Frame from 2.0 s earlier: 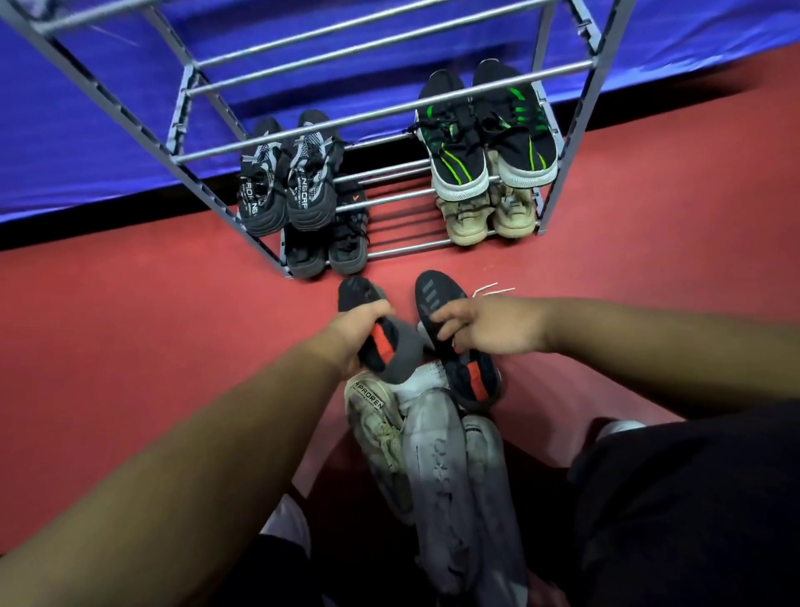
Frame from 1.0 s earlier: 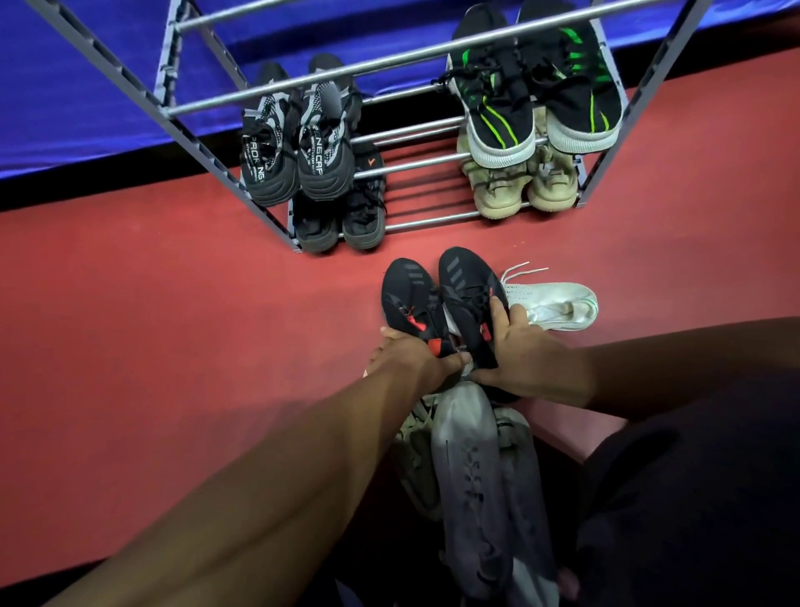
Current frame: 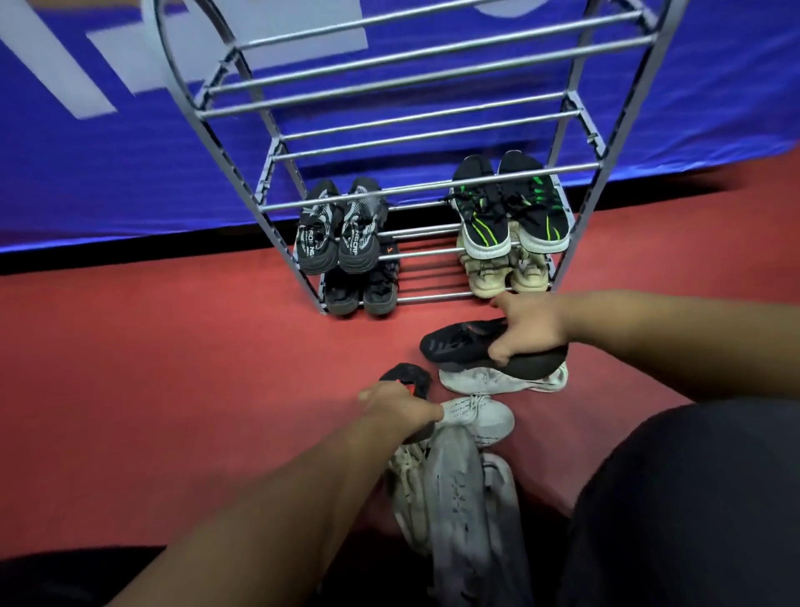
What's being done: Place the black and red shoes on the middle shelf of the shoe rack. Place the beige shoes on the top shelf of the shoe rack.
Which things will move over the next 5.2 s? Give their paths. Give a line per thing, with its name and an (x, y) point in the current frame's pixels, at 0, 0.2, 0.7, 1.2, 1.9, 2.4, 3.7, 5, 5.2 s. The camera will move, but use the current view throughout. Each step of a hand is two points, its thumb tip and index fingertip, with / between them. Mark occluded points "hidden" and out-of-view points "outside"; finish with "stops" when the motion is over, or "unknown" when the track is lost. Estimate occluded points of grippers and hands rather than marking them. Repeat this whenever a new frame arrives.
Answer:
black and red shoe: (408, 386) (424, 398) (344, 214) (308, 175) (303, 162) (302, 164) (287, 181) stops
black and red shoe: (485, 347) (501, 334) (447, 176) (422, 169) (376, 148) (362, 159) (347, 169) stops
beige sneaker: (408, 492) (408, 492) (408, 492) (408, 492) (408, 492) (408, 492) (408, 492) (390, 476) (387, 461)
chunky white sneaker: (456, 507) (456, 507) (456, 507) (456, 507) hidden hidden hidden (439, 516) (450, 461)
left hand: (447, 410)/(399, 403) (457, 389)/(425, 391) (332, 225)/(306, 241) (325, 192)/(267, 189) (318, 174)/(255, 158) (316, 189)/(262, 160) (284, 230)/(263, 232) (394, 454)/(390, 457) (388, 427)/(386, 435)
right hand: (494, 364)/(496, 311) (521, 352)/(510, 294) (448, 176)/(492, 154) (413, 177)/(458, 149) (357, 154)/(392, 138) (340, 167)/(372, 156) (345, 192)/(363, 166) (469, 429)/(469, 420) (487, 383)/(478, 370)

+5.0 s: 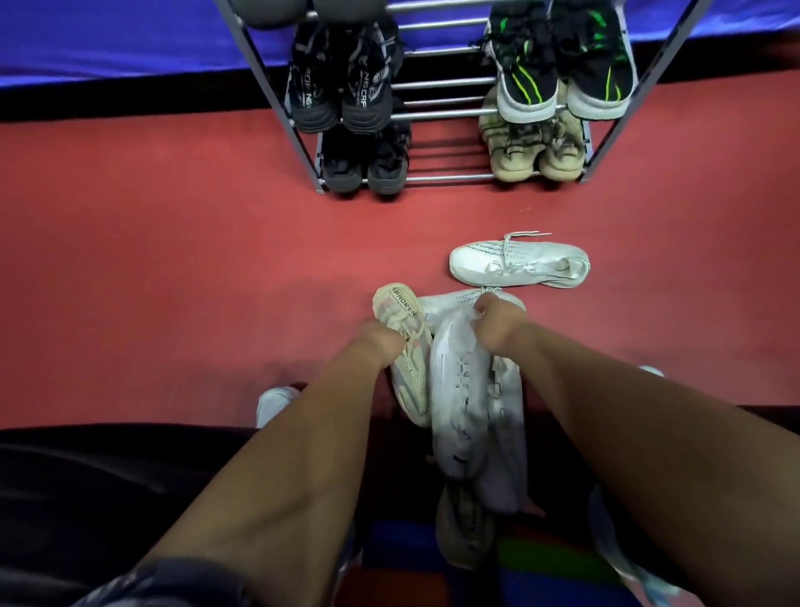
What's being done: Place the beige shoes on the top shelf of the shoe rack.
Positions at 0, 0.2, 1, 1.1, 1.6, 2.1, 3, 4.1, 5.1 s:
beige sneaker: (406, 350) (407, 332) (418, 307) (418, 307) (418, 307) (418, 307) (441, 277) (438, 215) outside
beige sneaker: (464, 522) (464, 522) (462, 489) (462, 485) (403, 367) (444, 290) (481, 267) (509, 203) outside
chunky white sneaker: (459, 390) (476, 336) (500, 312) (502, 311) (506, 294) stops
left hand: (400, 339)/(395, 342) (395, 311)/(391, 320) (462, 401)/(444, 393) (458, 412)/(444, 410) (376, 327)/(402, 320) (415, 235)/(418, 250) (408, 312)/(407, 272) (440, 267)/(411, 262) outside
right hand: (480, 318)/(480, 310) (507, 270)/(497, 257) (444, 360)/(470, 307) (456, 355)/(472, 306) (457, 329)/(468, 322) (436, 311)/(457, 298) (476, 305)/(513, 257) (518, 230)/(551, 231) outside

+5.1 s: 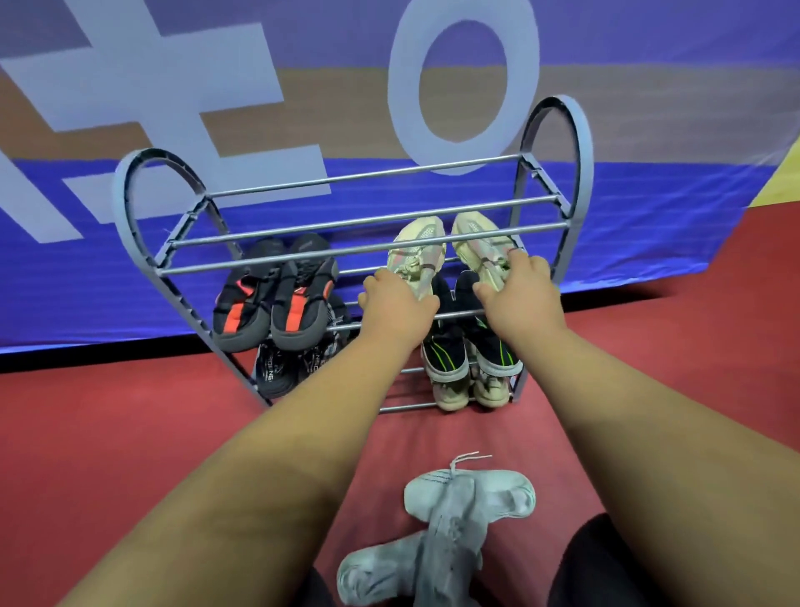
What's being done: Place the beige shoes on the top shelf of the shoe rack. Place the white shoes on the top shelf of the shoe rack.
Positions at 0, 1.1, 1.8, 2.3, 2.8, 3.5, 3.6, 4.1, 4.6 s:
beige sneaker: (416, 257) (446, 261) stops
beige sneaker: (485, 250) (494, 252) (498, 245) (509, 270) stops
chunky white sneaker: (451, 541) (451, 541) (451, 541) (453, 554) (456, 537) (443, 505) (435, 507) (412, 550) (403, 536)
white knit lace-up shoe: (384, 569) (384, 569) (384, 569) (400, 561) (399, 567) (380, 565) (356, 558) (337, 551) (336, 572)
white knit lace-up shoe: (488, 493) (488, 493) (488, 493) (488, 493) (488, 493) (488, 493) (488, 493) (488, 493) (460, 494)
left hand: (431, 296)/(390, 285) (477, 304)/(444, 280) (401, 399)/(397, 407) (371, 593)/(369, 558) outside/(357, 566) outside/(329, 593) outside/(315, 603) (364, 581)/(350, 580) outside/(365, 564)
right hand: (477, 283)/(510, 255) (491, 288)/(499, 259) (461, 310)/(464, 301) (442, 519)/(469, 513) (419, 579)/(473, 522) (428, 586)/(464, 500) (427, 592)/(459, 501) (400, 596)/(419, 538) (480, 523)/(485, 503)

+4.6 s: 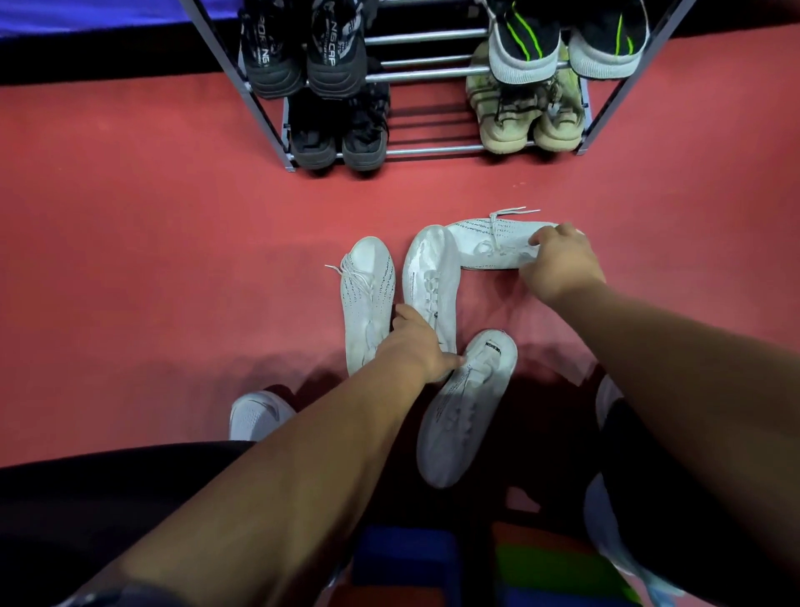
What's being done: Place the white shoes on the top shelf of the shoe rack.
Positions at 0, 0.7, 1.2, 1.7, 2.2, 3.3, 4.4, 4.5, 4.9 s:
chunky white sneaker: (430, 288) (425, 289) (424, 292) (422, 300) (425, 306) outside outside outside outside
chunky white sneaker: (466, 407) (500, 353) (535, 242) (511, 313) (500, 301) hidden outside outside outside
left hand: (462, 360)/(395, 302) (448, 352)/(388, 293) (452, 354)/(388, 293) (454, 365)/(386, 301) (473, 375)/(387, 323) outside outside outside outside
right hand: (531, 266)/(536, 250) (494, 274)/(513, 286) (601, 183)/(613, 216) (544, 334)/(556, 332) (503, 346)/(545, 325) outside outside outside outside

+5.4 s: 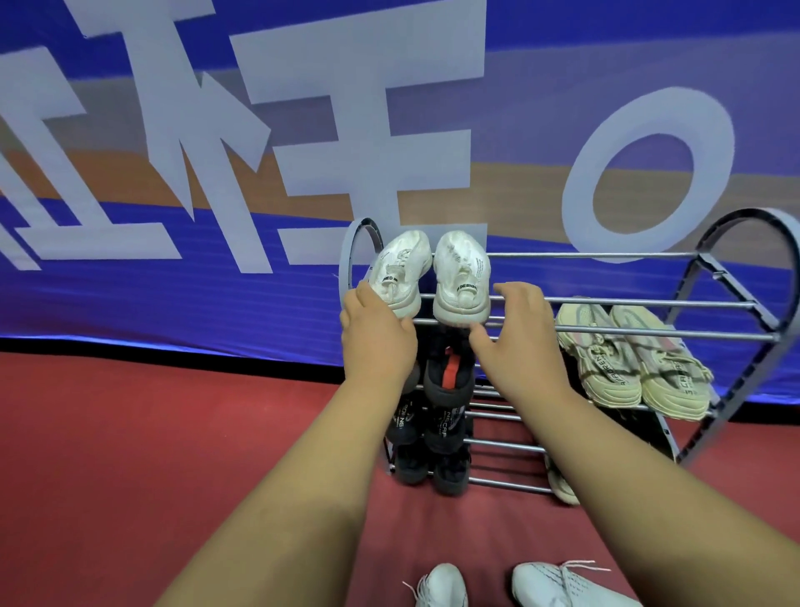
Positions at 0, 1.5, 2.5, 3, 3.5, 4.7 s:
white knit lace-up shoe: (440, 588) outside (502, 397) (550, 291) (584, 244) (595, 269)
white knit lace-up shoe: (569, 588) outside (636, 411) (725, 297) (703, 249) (694, 272)
left hand: (403, 319)/(367, 285) outside (527, 485)/(482, 469) (629, 345)/(575, 356) (681, 253)/(615, 276) (692, 316)/(633, 302)
right hand: (477, 328)/(493, 293) outside (677, 434)/(711, 428) outside (734, 275)/(751, 281) (743, 301)/(741, 300)

